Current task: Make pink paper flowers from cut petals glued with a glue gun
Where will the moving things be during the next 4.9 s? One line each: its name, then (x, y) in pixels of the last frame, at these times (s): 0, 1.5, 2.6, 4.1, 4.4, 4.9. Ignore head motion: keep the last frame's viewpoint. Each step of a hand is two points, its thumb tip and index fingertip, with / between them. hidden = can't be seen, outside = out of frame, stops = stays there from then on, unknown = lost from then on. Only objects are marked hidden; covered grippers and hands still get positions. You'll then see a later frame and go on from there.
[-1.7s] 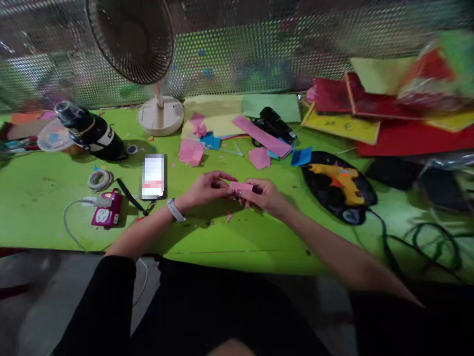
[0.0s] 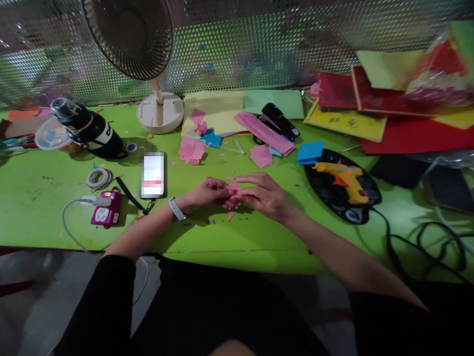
yellow and black utility knife: hidden hidden hidden (253, 177) (228, 176) (228, 176)
small folded pink paper piece: (233, 191) (236, 190) (235, 190) (217, 166) (224, 172) (223, 175)
left hand: (239, 194)/(236, 199) (240, 196)/(242, 198) (238, 194)/(236, 199) (218, 166)/(214, 167) (224, 173)/(222, 175) (222, 176)/(221, 177)
right hand: (236, 199)/(235, 196) (238, 187)/(240, 182) (236, 189)/(240, 198) (250, 186)/(248, 179) (260, 150)/(257, 151) (249, 140)/(256, 134)

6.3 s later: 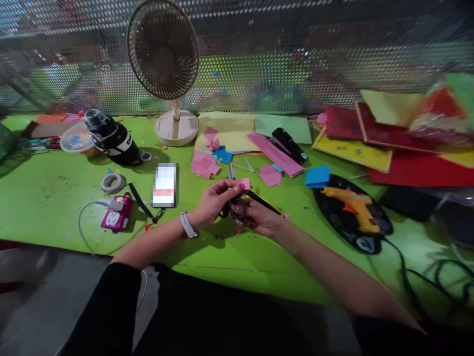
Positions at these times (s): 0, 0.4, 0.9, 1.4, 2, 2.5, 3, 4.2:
black-handled scissors: (235, 199) (251, 191) (248, 203) (247, 209) (246, 208) (246, 209) (247, 209) (249, 212)
small folded pink paper piece: (244, 184) (227, 178) (226, 184) (229, 190) (229, 191) (229, 190) (229, 194) (230, 197)
left hand: (243, 189)/(240, 189) (228, 178)/(224, 180) (226, 187)/(224, 187) (231, 193)/(230, 196) (230, 193)/(229, 196) (229, 190)/(228, 194) (231, 192)/(229, 196) (232, 194)/(230, 198)
right hand: (230, 209)/(233, 210) (244, 206)/(244, 199) (243, 217)/(248, 212) (238, 222)/(247, 216) (238, 220)/(247, 218) stops

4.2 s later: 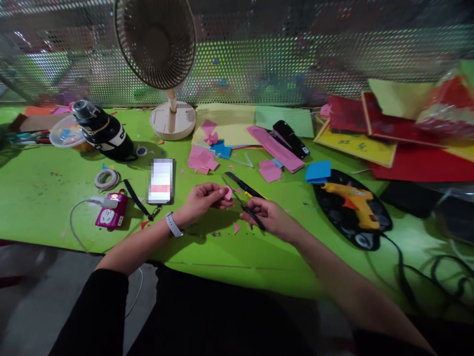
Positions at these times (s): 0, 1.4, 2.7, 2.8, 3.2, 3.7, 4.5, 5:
black-handled scissors: (247, 210) (246, 208) (261, 187) (261, 187) (260, 188) (259, 186) (252, 205) (248, 204)
small folded pink paper piece: hidden hidden (206, 170) (221, 177) (250, 198) (245, 195) (234, 184) (232, 183)
left hand: (229, 192)/(227, 195) (226, 189)/(222, 193) (205, 172)/(206, 174) (218, 178)/(219, 180) (242, 203)/(248, 202) (245, 199)/(240, 198) (234, 185)/(232, 187) (234, 184)/(230, 187)
right hand: (237, 221)/(248, 216) (239, 217)/(249, 216) (253, 193)/(260, 192) (252, 196)/(257, 191) (249, 204)/(265, 174) (250, 200)/(263, 173) (241, 210)/(238, 199) (238, 214)/(233, 202)

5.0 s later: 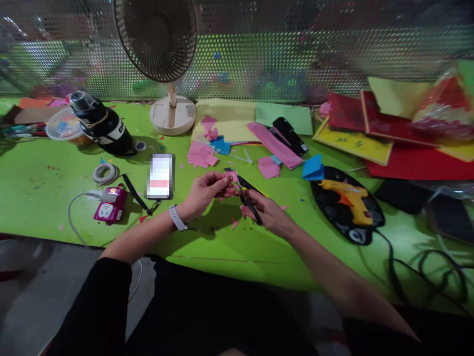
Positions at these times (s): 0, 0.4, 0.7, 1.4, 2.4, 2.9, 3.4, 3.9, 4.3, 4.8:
black-handled scissors: (247, 199) (247, 199) (247, 198) (248, 200) (261, 184) (268, 177) (275, 177) (278, 177) (278, 177) (259, 186)
folded pink paper square: hidden hidden hidden hidden (212, 158) (238, 163) (257, 186) (259, 190) (256, 188) (242, 169)
left hand: (233, 178)/(229, 182) (233, 181)/(231, 183) (235, 181)/(231, 184) (232, 180)/(232, 182) (213, 147)/(201, 156) (224, 157)/(222, 159) (253, 180)/(254, 176) (263, 193)/(250, 201) (260, 190)/(250, 195) (245, 169)/(239, 176)
right hand: (236, 208)/(231, 197) (237, 207)/(231, 198) (238, 207)/(232, 197) (238, 208)/(233, 200) (250, 192)/(248, 181) (257, 181)/(257, 174) (256, 188)/(264, 172) (260, 191)/(265, 175) (258, 191)/(264, 175) (250, 200)/(248, 186)

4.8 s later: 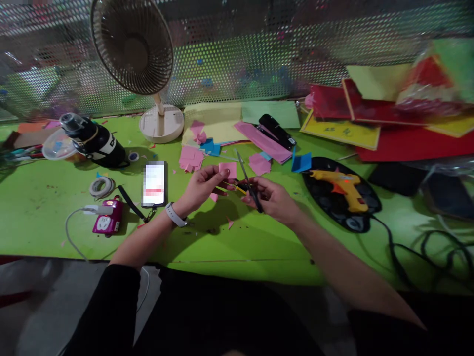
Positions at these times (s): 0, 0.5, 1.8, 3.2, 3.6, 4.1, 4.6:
black-handled scissors: (248, 186) (245, 194) (244, 193) (245, 195) (244, 193) (259, 177) (263, 184)
folded pink paper square: (228, 171) (228, 171) (227, 173) (231, 183) (229, 181) (226, 173) (214, 181)
left hand: (230, 171)/(227, 178) (230, 171)/(227, 179) (231, 174)/(227, 181) (231, 178)/(230, 184) (227, 174)/(226, 180) (220, 177)/(225, 168) (219, 179)/(221, 184)
right hand: (240, 201)/(239, 186) (236, 207)/(232, 193) (236, 208)/(232, 194) (237, 208)/(234, 199) (238, 206)/(233, 199) (249, 184)/(253, 178) (255, 184)/(266, 183)

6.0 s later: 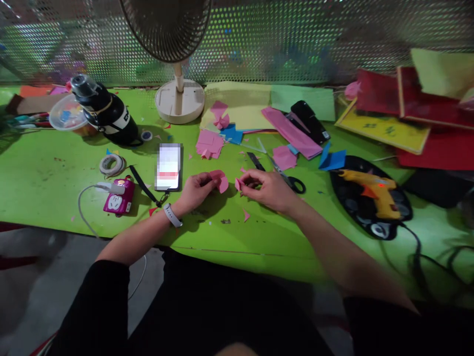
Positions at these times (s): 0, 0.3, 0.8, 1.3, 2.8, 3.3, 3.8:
left hand: (221, 181)/(222, 177) (229, 188)/(232, 182) (225, 187)/(229, 176) (228, 193)/(225, 179) (227, 189)/(227, 189) stops
right hand: (238, 189)/(237, 189) (231, 187)/(232, 191) (229, 181)/(232, 187) (230, 183)/(229, 189) (233, 187)/(236, 191) stops

